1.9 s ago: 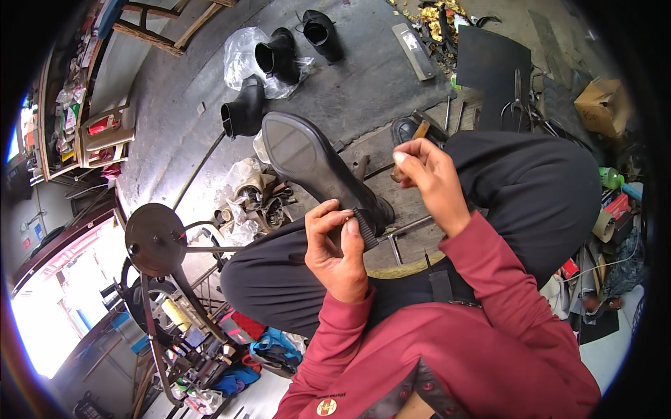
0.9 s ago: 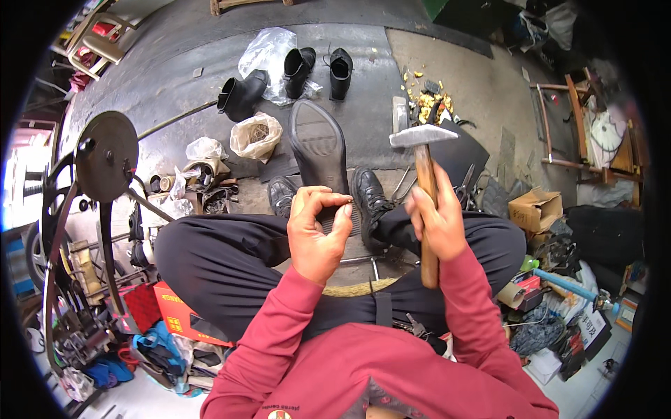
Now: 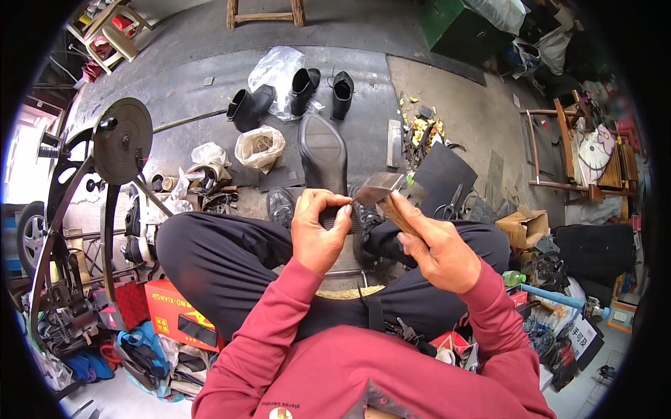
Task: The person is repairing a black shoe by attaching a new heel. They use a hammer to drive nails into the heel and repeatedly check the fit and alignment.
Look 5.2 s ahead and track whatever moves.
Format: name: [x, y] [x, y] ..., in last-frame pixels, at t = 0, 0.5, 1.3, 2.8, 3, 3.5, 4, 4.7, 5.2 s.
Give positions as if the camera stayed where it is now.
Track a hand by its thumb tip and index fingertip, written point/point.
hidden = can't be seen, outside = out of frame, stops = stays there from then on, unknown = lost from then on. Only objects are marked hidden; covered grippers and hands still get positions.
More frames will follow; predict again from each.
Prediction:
hammer with wooden handle: [398, 213] [399, 205] [377, 206] [413, 198] [392, 215] [410, 202] [387, 216] [398, 208] [385, 216]
left hand: [347, 209]/[345, 202] [342, 208]/[341, 201] [362, 236]/[342, 202] [362, 234]/[344, 200] [362, 233]/[345, 201] [361, 233]/[344, 199] [361, 233]/[344, 200] [363, 232]/[344, 200] [360, 234]/[338, 189]
right hand: [406, 234]/[400, 183] [392, 222]/[391, 185] [356, 209]/[367, 194] [409, 224]/[403, 171] [399, 230]/[387, 177] [408, 227]/[401, 173] [400, 229]/[390, 178] [400, 232]/[393, 179] [392, 232]/[382, 182]

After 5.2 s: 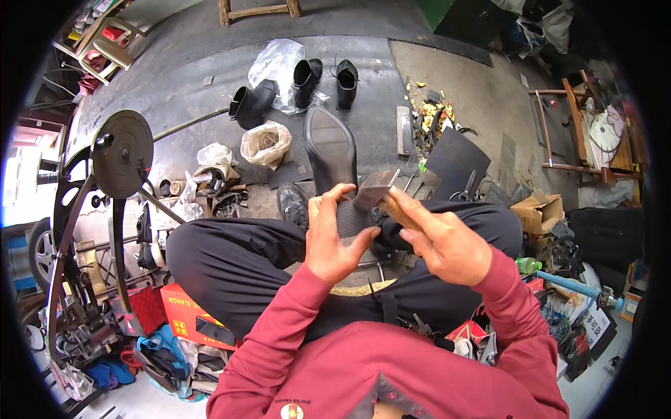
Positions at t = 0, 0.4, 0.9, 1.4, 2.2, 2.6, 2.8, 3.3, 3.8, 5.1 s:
hammer with wooden handle: [398, 213] [396, 214] [410, 200] [411, 189] [380, 194] stops
ribbed black rubber heel pad: [351, 218] [351, 217] [352, 214] [344, 214] [318, 222] [325, 216] [328, 215] [340, 214] [368, 212] [365, 222]
left hand: [374, 231]/[348, 186] [373, 231]/[346, 184] [372, 229]/[345, 182] [367, 230]/[343, 185] [336, 243]/[311, 195] [335, 236]/[308, 189] [338, 232]/[315, 187] [346, 242]/[310, 195] [370, 267]/[344, 217] [355, 214]/[350, 205]
right hand: [406, 230]/[393, 178] [400, 234]/[403, 213] [407, 222]/[411, 206] [399, 187]/[393, 189] [369, 180]/[380, 174] [346, 214]/[351, 199] [343, 227]/[352, 206] [355, 225]/[359, 210] [387, 218]/[389, 210] [382, 226]/[386, 224]

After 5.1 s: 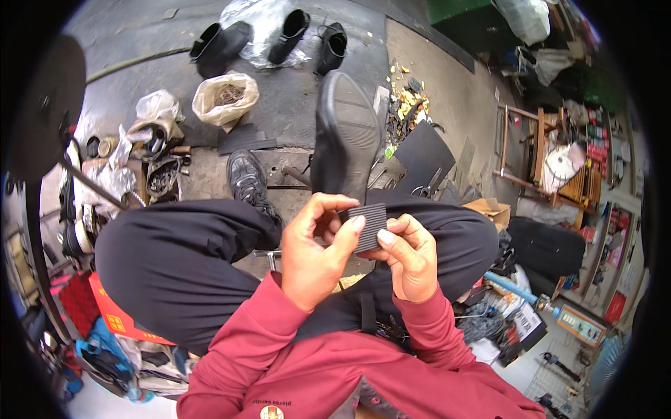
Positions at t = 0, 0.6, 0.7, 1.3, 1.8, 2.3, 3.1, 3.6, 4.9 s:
ribbed black rubber heel pad: [367, 227] [349, 238] [349, 238] [362, 242] [364, 237] [368, 234] [368, 227] [370, 228] [366, 236]
left hand: [362, 220]/[355, 206] [339, 238]/[328, 218] [342, 241]/[329, 220] [352, 259]/[330, 235] [360, 265]/[339, 222] [366, 259]/[342, 220] [361, 249]/[346, 211] [366, 250]/[346, 214] [225, 106]/[228, 101]
right hand: [383, 233]/[387, 230] [357, 249]/[362, 219] [352, 252]/[355, 216] [363, 252]/[356, 216] [362, 244]/[352, 216] [365, 237]/[355, 213] [361, 227]/[356, 208] [363, 224]/[359, 212] [356, 227]/[354, 218]

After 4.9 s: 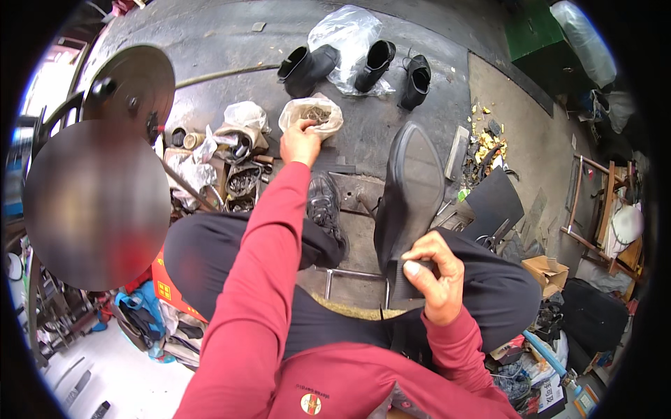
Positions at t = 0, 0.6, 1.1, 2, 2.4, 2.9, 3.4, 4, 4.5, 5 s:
ribbed black rubber heel pad: [413, 279] [407, 291] [408, 289] [411, 289] [411, 287] [410, 287] [409, 286] [409, 284] [409, 272] [409, 271]
left hand: [310, 126]/[314, 122] [310, 127]/[304, 122] [306, 126]/[302, 124] [311, 130]/[309, 126] [305, 127]/[303, 124] [300, 129]/[305, 120] [300, 128]/[307, 125] [301, 119]/[301, 117] [311, 93]/[314, 91] [352, 254]/[347, 231]
right hand: [406, 268]/[406, 260] [394, 285]/[397, 269] [397, 283]/[399, 268] [398, 285]/[401, 269] [399, 283]/[402, 267] [398, 281]/[401, 267] [397, 281]/[399, 266] [398, 276]/[399, 263] [402, 261]/[401, 254] [404, 258]/[401, 250]

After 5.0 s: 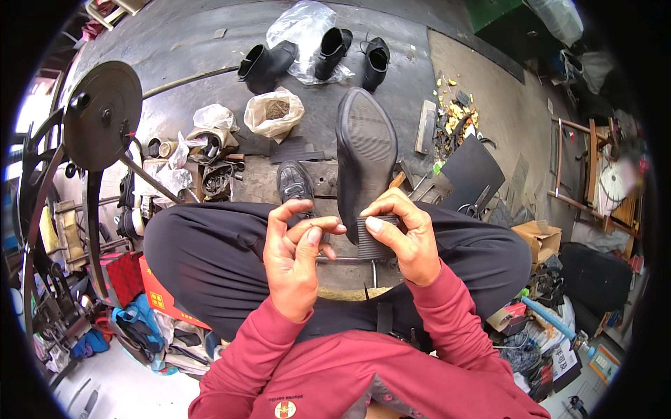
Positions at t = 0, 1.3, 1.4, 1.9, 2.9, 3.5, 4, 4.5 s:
hammer with wooden handle: [398, 180] [398, 180] [398, 180] [398, 180] [398, 180] [398, 180] [383, 192] [387, 199]
small metal nail: [318, 233] [343, 228] [342, 228] [346, 230] [338, 230] [340, 231] stops
left hand: [314, 226]/[308, 204] [338, 238]/[335, 223] [338, 238]/[335, 224] [338, 240]/[340, 226] [335, 239]/[335, 226] [334, 239]/[335, 224] [338, 240]/[341, 225] [336, 243]/[339, 229]
right hand: [369, 224]/[366, 218] [366, 228]/[357, 221] [366, 227]/[357, 221] [365, 229]/[356, 222] [369, 230]/[355, 221] [399, 208]/[370, 206] [387, 180]/[404, 180] [387, 181]/[391, 190]

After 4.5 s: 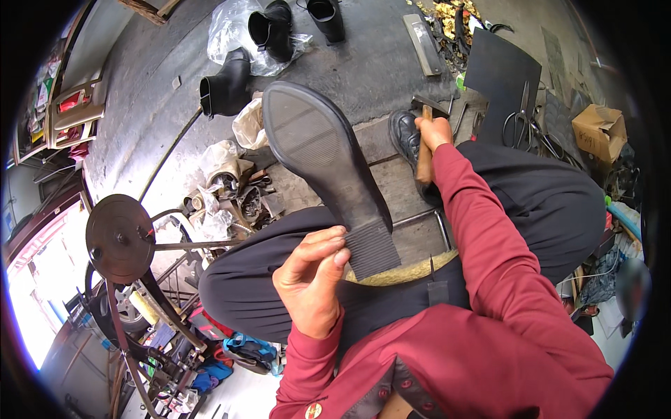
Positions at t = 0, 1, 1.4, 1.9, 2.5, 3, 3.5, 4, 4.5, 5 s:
hammer with wooden handle: [427, 138] [435, 265] [422, 264] [423, 251] [442, 200] [414, 178] [423, 179] [421, 180] [420, 177] [437, 243]
ribbed black rubber heel pad: [372, 249] [372, 249] [372, 249] [372, 249] [372, 249] [376, 239] stops
small metal nail: [347, 246] [356, 216] [359, 213] [361, 217] [361, 212] hidden hidden hidden hidden hidden
left hand: [345, 255]/[339, 243] [351, 225]/[351, 213] [356, 223]/[356, 211] [358, 224]/[358, 213] [358, 221]/[358, 207] [367, 232]/[345, 193] [384, 232]/[359, 207] [386, 231]/[363, 208] [383, 222]/[363, 206] [380, 217]/[362, 201]
right hand: [416, 121]/[426, 126] [450, 291]/[425, 243] [444, 290]/[404, 249] [445, 282]/[406, 230] [426, 236]/[417, 168] [390, 215]/[392, 147] [398, 214]/[401, 150] [395, 217]/[398, 151] [396, 209]/[395, 145] [450, 276]/[416, 217]

